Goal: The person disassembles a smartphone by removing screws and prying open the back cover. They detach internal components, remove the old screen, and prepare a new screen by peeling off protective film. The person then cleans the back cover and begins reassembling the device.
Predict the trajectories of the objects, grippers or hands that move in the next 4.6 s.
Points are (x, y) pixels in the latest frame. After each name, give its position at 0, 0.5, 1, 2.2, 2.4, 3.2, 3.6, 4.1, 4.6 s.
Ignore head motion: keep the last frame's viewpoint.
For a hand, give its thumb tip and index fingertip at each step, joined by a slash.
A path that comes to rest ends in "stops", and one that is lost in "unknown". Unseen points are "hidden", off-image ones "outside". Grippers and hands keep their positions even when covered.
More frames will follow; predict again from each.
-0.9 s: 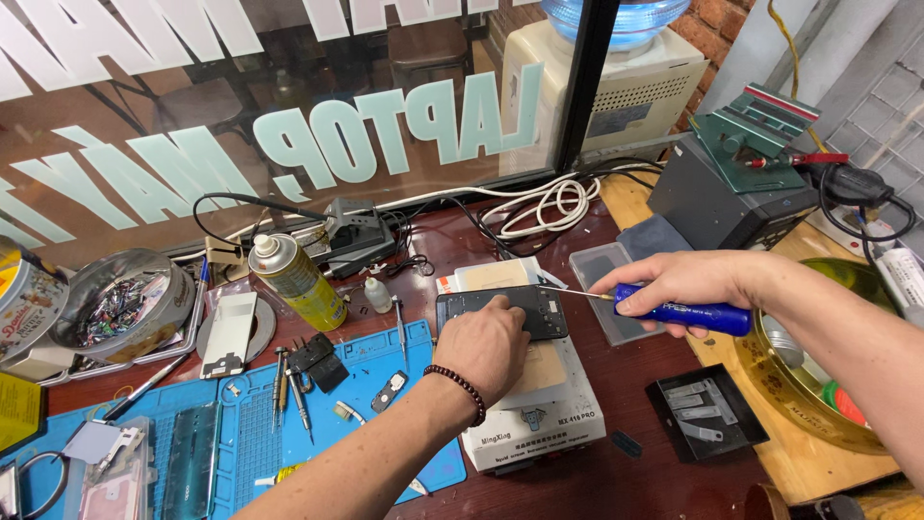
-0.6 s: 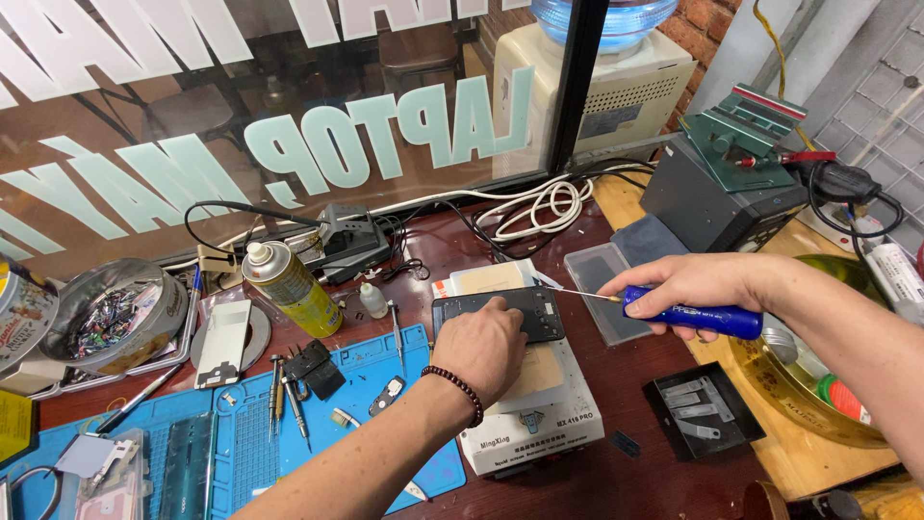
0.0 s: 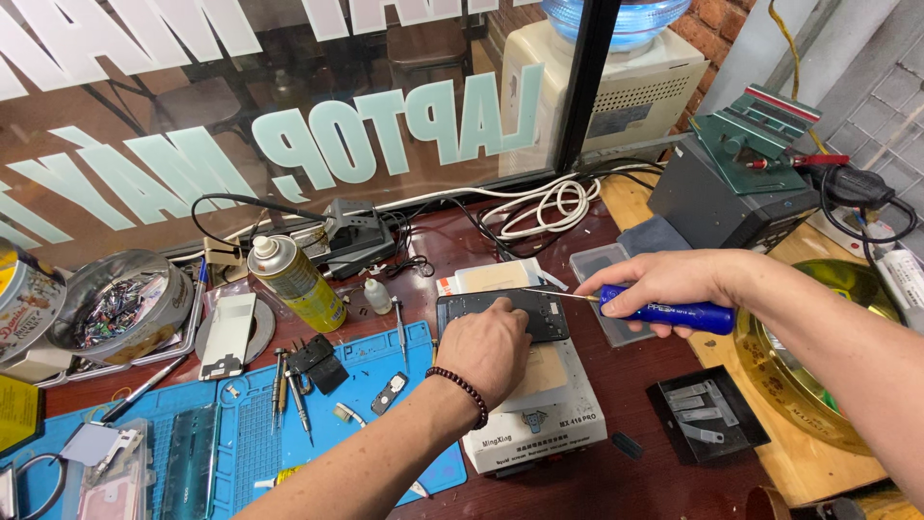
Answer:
blue rotary glue remover tool: (658, 311) (665, 308) (660, 307) (600, 342) (569, 355) (561, 348) (624, 328) (652, 308) (660, 298)
left hand: (523, 338)/(512, 339) (525, 337)/(514, 339) (524, 339)/(514, 338) (468, 264)/(462, 269) (450, 238)/(448, 252) (454, 242)/(448, 264) (467, 297)/(463, 319) (479, 324)/(486, 322) (470, 312)/(469, 321)
right hand: (605, 316)/(576, 299) (613, 314)/(584, 297) (605, 314)/(577, 297) (555, 304)/(546, 283) (526, 306)/(516, 288) (502, 326)/(495, 297) (577, 361)/(538, 316) (618, 348)/(553, 314) (624, 331)/(551, 304)

